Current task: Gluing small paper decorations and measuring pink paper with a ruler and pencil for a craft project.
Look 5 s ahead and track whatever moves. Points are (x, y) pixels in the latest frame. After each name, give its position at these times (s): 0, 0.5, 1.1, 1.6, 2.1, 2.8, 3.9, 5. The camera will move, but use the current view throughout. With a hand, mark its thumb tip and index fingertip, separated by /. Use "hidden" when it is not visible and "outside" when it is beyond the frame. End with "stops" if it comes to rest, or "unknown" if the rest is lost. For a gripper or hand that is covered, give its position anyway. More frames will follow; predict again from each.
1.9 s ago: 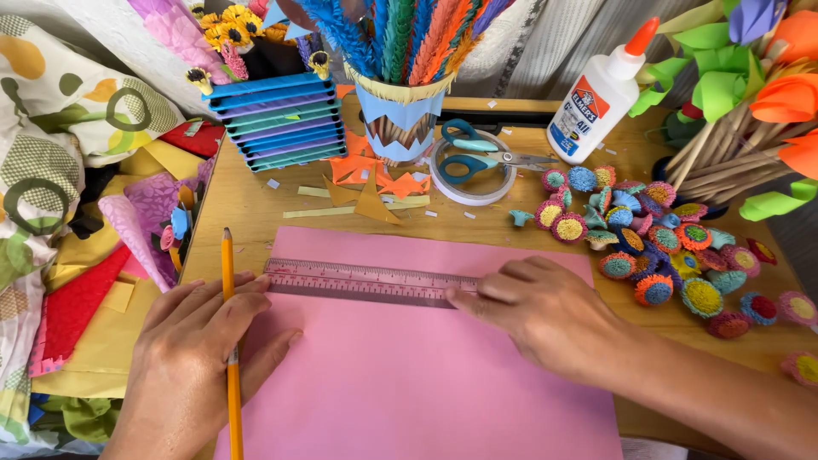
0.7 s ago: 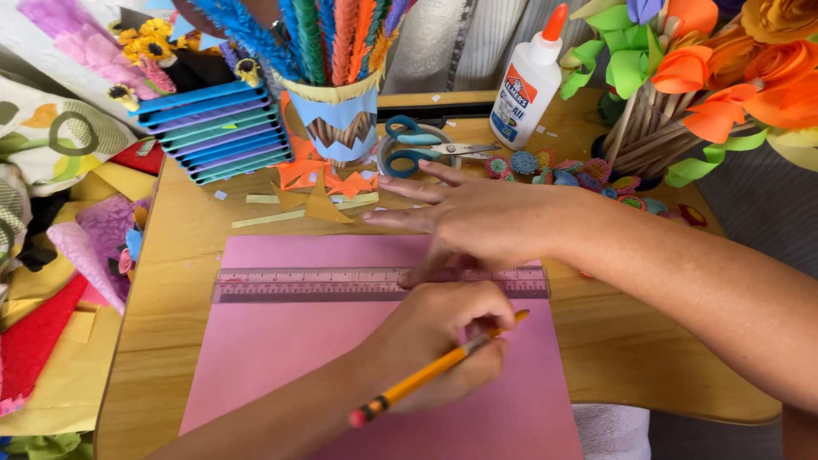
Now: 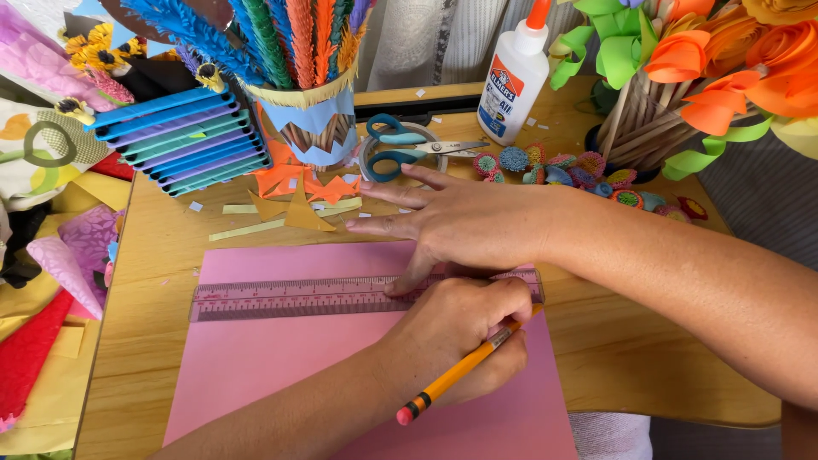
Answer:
yellow pencil: (470, 362) (409, 344) (143, 318) outside outside (161, 405) (162, 407) (171, 367)
clear plastic ruler: (367, 294) (362, 293) (377, 293) (368, 291) (365, 288) (356, 270) (353, 306) (362, 297)
pink paper sheet: (367, 358) (367, 358) (367, 358) (367, 358) (367, 358) (366, 324) (364, 315) (364, 315)
left hand: (501, 333)/(514, 324) (455, 329)/(453, 331) (230, 329)/(239, 330) (121, 325)/(124, 330) (57, 320)/(92, 314) (234, 392)/(181, 335) (228, 385)/(191, 349) (231, 384)/(203, 334)
right hand: (433, 290)/(417, 306) (448, 277)/(436, 287) (447, 265)/(393, 298) (443, 262)/(391, 294) (447, 263)/(392, 293) (429, 382)/(382, 316) (428, 375)/(389, 349) (431, 371)/(409, 331)

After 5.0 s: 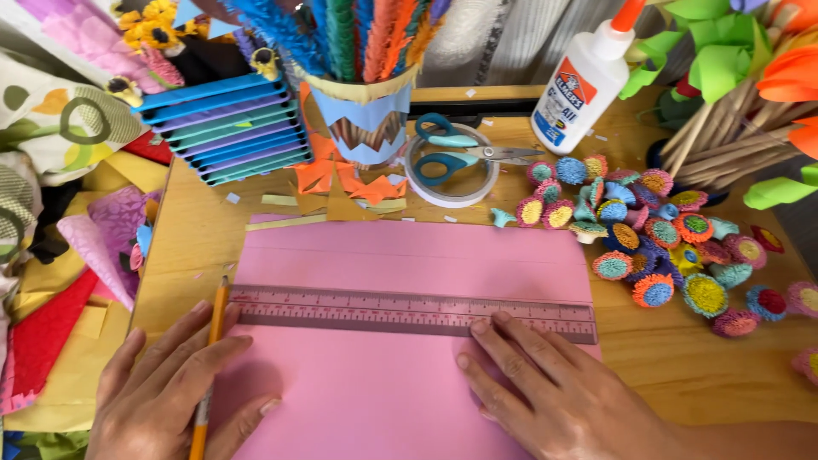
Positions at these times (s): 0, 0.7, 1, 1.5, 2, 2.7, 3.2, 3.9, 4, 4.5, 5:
yellow pencil: (210, 373) (209, 373) (203, 397) (201, 404) (203, 392) (202, 381) (203, 381) (204, 387) (204, 389) (203, 401) (205, 391)
left hand: (269, 395)/(243, 340) (268, 392)/(240, 340) (268, 402)/(240, 360) (266, 394)/(237, 357) (266, 396)/(241, 353) stops
right hand: (485, 400)/(463, 356) (502, 400)/(465, 357) (501, 399)/(466, 359) (493, 389)/(463, 355) (495, 394)/(463, 354) (505, 393)/(462, 355) (506, 395)/(463, 354) (499, 395)/(462, 353) (502, 394)/(463, 354) (496, 390)/(462, 352) (504, 392)/(465, 352)

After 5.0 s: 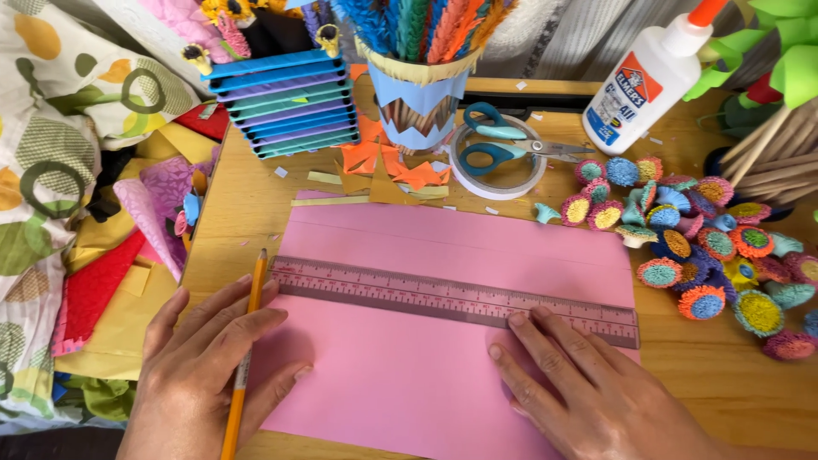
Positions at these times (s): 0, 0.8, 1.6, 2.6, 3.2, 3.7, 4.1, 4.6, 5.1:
yellow pencil: (245, 356) (247, 352) (235, 392) (487, 417) (557, 393) (565, 392) (509, 367) (285, 307) (140, 269)
left hand: (301, 366)/(281, 323) (302, 367)/(283, 322) (293, 370)/(273, 338) (553, 420)/(566, 422) (623, 401)/(633, 402) (628, 396)/(634, 400) (564, 374)/(567, 384) (352, 325)/(356, 338) (227, 296)/(236, 305)
right hand: (537, 392)/(500, 347) (530, 393)/(500, 348) (550, 305)/(494, 307) (524, 309)/(469, 320) (510, 317)/(459, 317) (508, 314)/(460, 319) (523, 305)/(492, 298) (542, 300)/(455, 308) (542, 297)/(454, 310)

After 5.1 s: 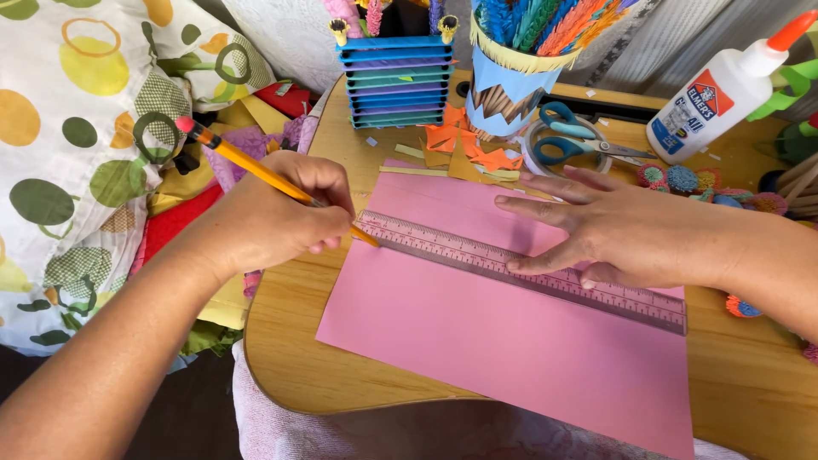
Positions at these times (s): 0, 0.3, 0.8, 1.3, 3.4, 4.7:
yellow pencil: (281, 185) (254, 177) (269, 251) (341, 304) (332, 343) (329, 332)
clear plastic ruler: (509, 267) (510, 268) (510, 267) (521, 274) (529, 333) (510, 297)
pink paper sheet: (505, 286) (505, 286) (505, 286) (505, 286) (525, 291) (515, 265)
left hand: (339, 221)/(346, 230) (317, 216)/(320, 223) (343, 204)/(356, 215) (391, 299)/(380, 266) (386, 340)/(370, 312) (375, 325)/(360, 282)
right hand: (596, 272)/(517, 270) (595, 268)/(517, 272) (605, 252)/(531, 271) (579, 368)/(568, 310) unknown

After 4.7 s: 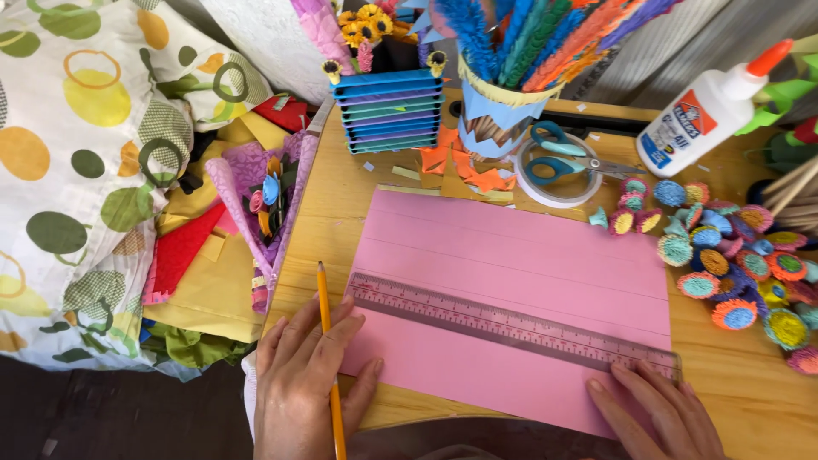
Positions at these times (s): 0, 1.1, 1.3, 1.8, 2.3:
yellow pencil: (331, 368) (330, 354) (330, 353) (320, 332) (317, 329)
right hand: (589, 442)/(591, 383) (589, 430)/(590, 377) (571, 432)/(591, 376) (562, 442)/(589, 380) (561, 441)/(588, 380)

